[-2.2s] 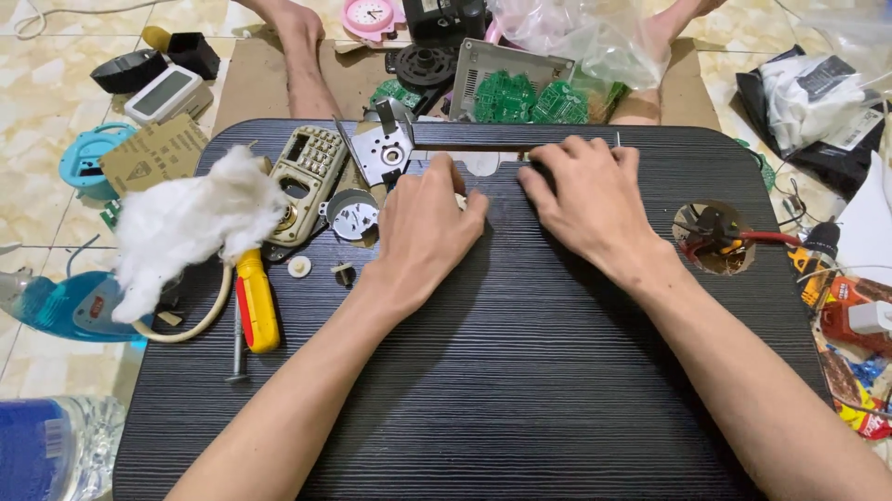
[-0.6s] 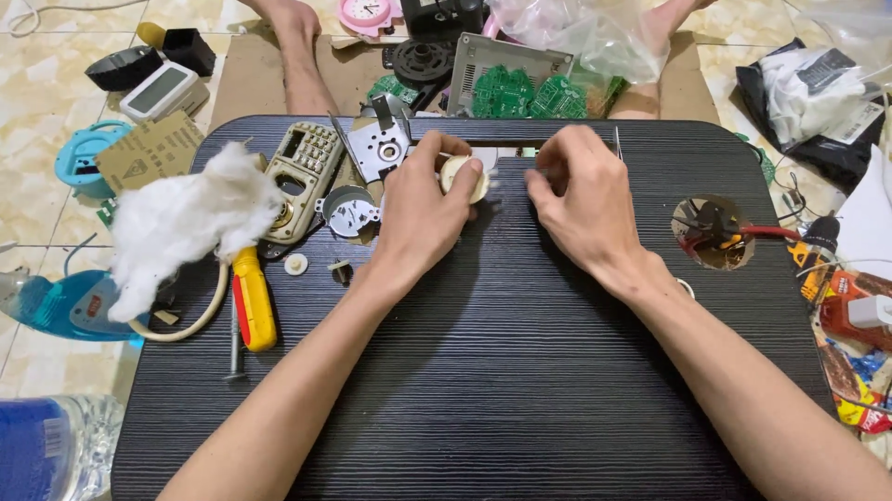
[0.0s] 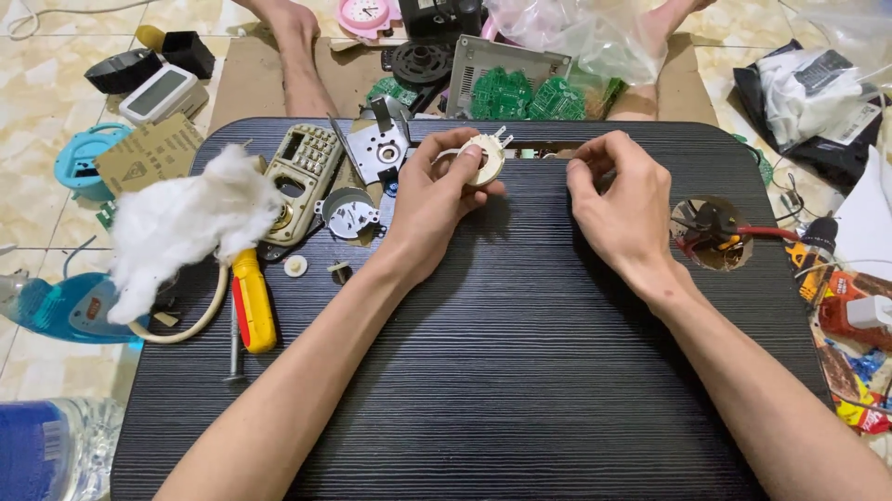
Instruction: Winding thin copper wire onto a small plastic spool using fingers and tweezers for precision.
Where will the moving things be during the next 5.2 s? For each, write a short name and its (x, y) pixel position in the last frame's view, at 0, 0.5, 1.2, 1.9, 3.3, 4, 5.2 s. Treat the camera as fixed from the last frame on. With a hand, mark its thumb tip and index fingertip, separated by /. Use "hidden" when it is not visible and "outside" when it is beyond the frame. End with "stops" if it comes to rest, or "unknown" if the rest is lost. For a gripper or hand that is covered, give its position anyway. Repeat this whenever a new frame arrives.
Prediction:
small cream plastic spool: (481, 160) (483, 161) (484, 156) (487, 160) (473, 159) (486, 152) (493, 137)
metal tweezers: (645, 188) (645, 188) (645, 188) (645, 188) (584, 153) (567, 150) (589, 188)
left hand: (471, 147)/(475, 135) (473, 149)/(488, 139) (469, 145)/(476, 129) (472, 147)/(477, 127) (456, 149)/(466, 138) (472, 139)/(482, 130) (423, 111)/(475, 120)
right hand: (579, 166)/(577, 164) (498, 171)/(497, 141) (504, 167)/(502, 156) (522, 156)/(515, 162) (603, 130)/(591, 144) (563, 139)/(563, 129) (553, 171)/(571, 202)

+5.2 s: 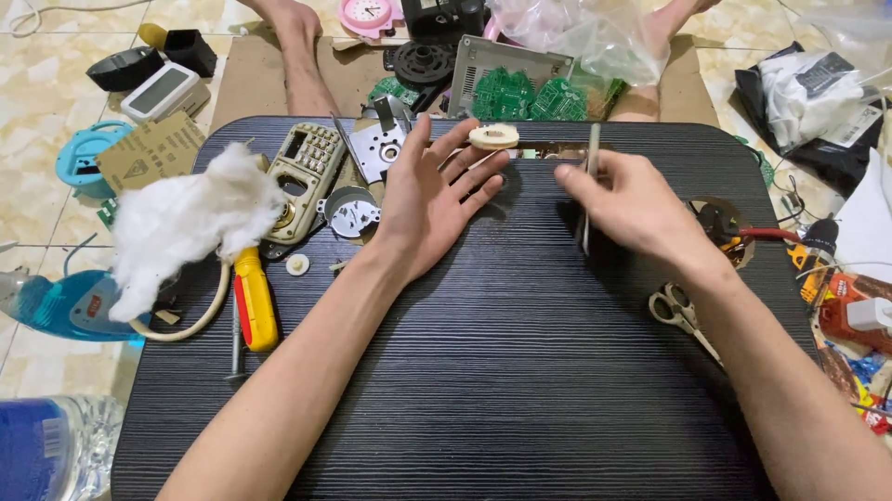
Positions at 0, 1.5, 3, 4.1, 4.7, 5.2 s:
small cream plastic spool: (493, 136) (472, 128) (453, 143) (459, 135) stops
metal tweezers: (590, 188) hidden hidden (609, 198) hidden hidden
left hand: (424, 110)/(475, 119) (454, 117)/(452, 122) (462, 147)/(452, 119) (456, 128)/(447, 97) (459, 137)/(446, 116) (462, 133)/(444, 112)
right hand: (553, 171)/(571, 202) (543, 152)/(532, 160) (574, 142)/(569, 144) (488, 192)/(477, 193) (513, 170)/(516, 127) (533, 144)/(518, 153)

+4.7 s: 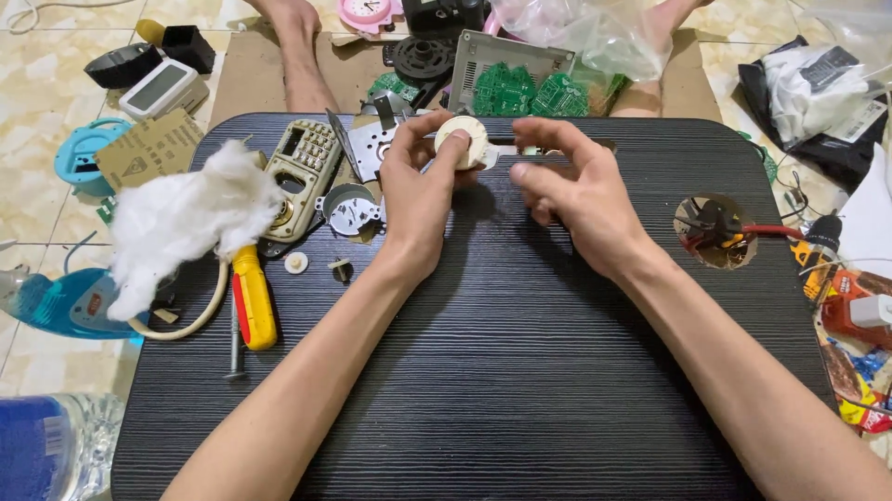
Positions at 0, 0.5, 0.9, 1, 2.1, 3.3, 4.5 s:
small cream plastic spool: (461, 142) (463, 139) (478, 147) (479, 150) (469, 153) (489, 143) (480, 151)
left hand: (460, 136)/(447, 115) (463, 132)/(445, 111) (464, 136)/(471, 124) (465, 139)/(473, 127) (456, 140)/(468, 125) (493, 157)/(489, 129) (493, 162)/(476, 129)
right hand: (514, 169)/(517, 126) (534, 143)/(519, 152) (527, 155)/(533, 137) (528, 162)/(546, 157) (547, 169)/(565, 163) (572, 139)/(558, 128) (541, 156)/(557, 148)

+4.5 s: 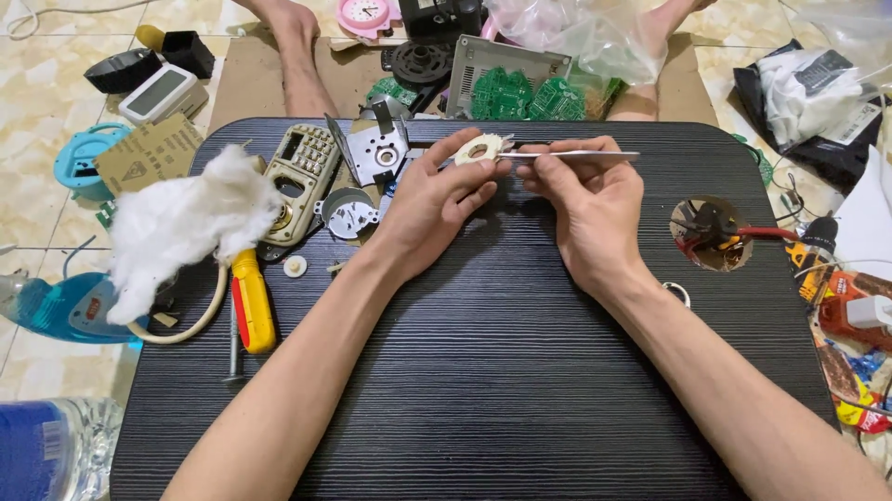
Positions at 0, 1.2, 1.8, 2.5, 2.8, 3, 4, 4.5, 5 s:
small cream plastic spool: (478, 152) (482, 149) (476, 149) (480, 149) (478, 149) (477, 149) (480, 160) (495, 180) (493, 191)
metal tweezers: (571, 154) (572, 203) stops
left hand: (491, 163)/(474, 130) (409, 111)/(471, 121) (409, 113)/(463, 123) (413, 113)/(464, 123) (416, 120)/(471, 123) (416, 120)/(470, 123) (432, 123)/(462, 127) (503, 171)/(474, 123) (500, 191)/(483, 124)
right hand: (539, 157)/(555, 149) (524, 189)/(520, 186) (570, 156)/(596, 169) (549, 151)/(566, 162) (600, 139)/(621, 157) (636, 153)/(651, 164) (479, 199)/(477, 205) (572, 142)/(564, 153) (601, 121)/(595, 123)

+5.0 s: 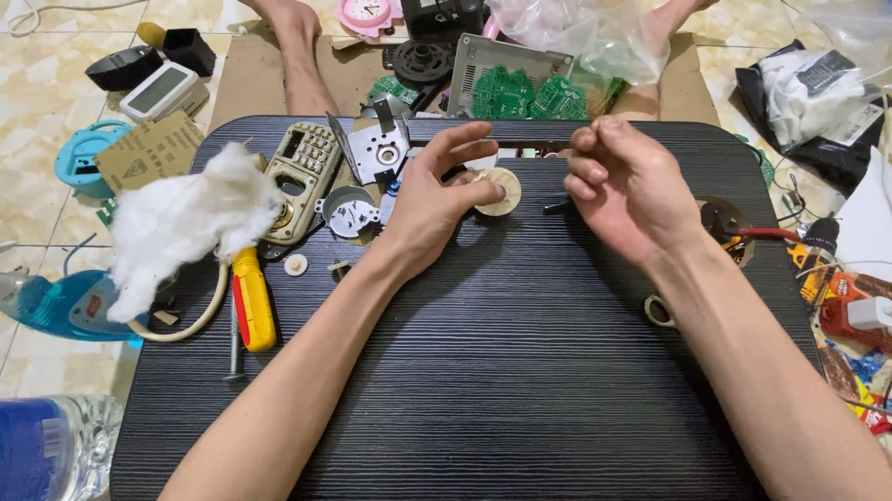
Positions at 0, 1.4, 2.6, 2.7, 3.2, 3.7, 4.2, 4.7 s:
small cream plastic spool: (496, 191) (494, 194) (487, 174) stops
left hand: (503, 191)/(486, 123) (498, 196)/(497, 144) (486, 175)/(471, 126) stops
right hand: (605, 120)/(599, 122) (589, 136)/(574, 144) (549, 154)/(540, 163) (523, 205)/(513, 211) (616, 110)/(597, 113) (553, 160)/(538, 170) (536, 165)/(527, 173) (612, 121)/(593, 118)

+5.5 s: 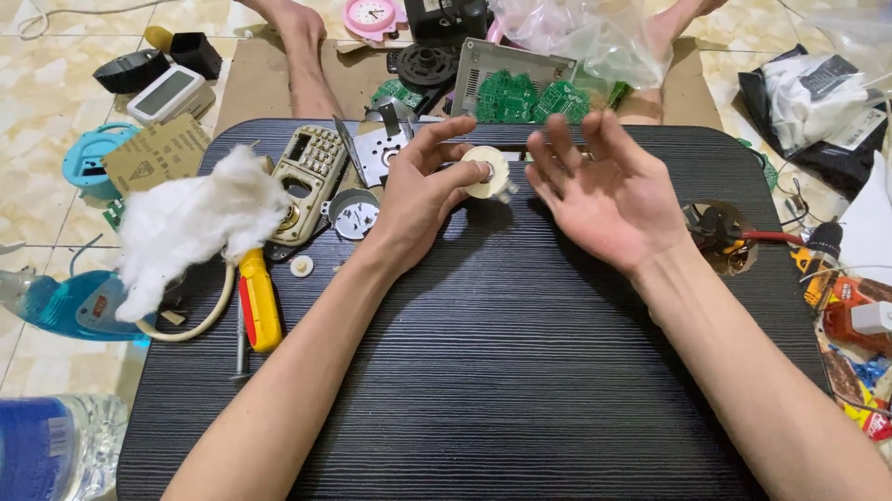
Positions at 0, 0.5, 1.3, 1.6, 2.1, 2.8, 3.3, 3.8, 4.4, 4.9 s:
small cream plastic spool: (484, 171) (480, 166) (480, 163) (478, 164) (477, 169) (476, 165) (475, 167) (475, 159) stops
left hand: (492, 169)/(475, 119) (485, 167)/(467, 119) (486, 168)/(468, 120) (485, 168)/(466, 121) (487, 171)/(471, 121) (489, 164)/(467, 120) (490, 166)/(467, 122) (488, 161)/(464, 116) (483, 152)/(463, 115) (479, 149)/(464, 119)
right hand: (612, 115)/(595, 113) (522, 189)/(518, 207) (528, 184)/(522, 201) (603, 127)/(589, 123) (483, 207)/(479, 204) (588, 131)/(572, 131) (485, 204)/(481, 218) (453, 210)/(453, 214) (472, 183)/(469, 196) (518, 165)/(505, 179)

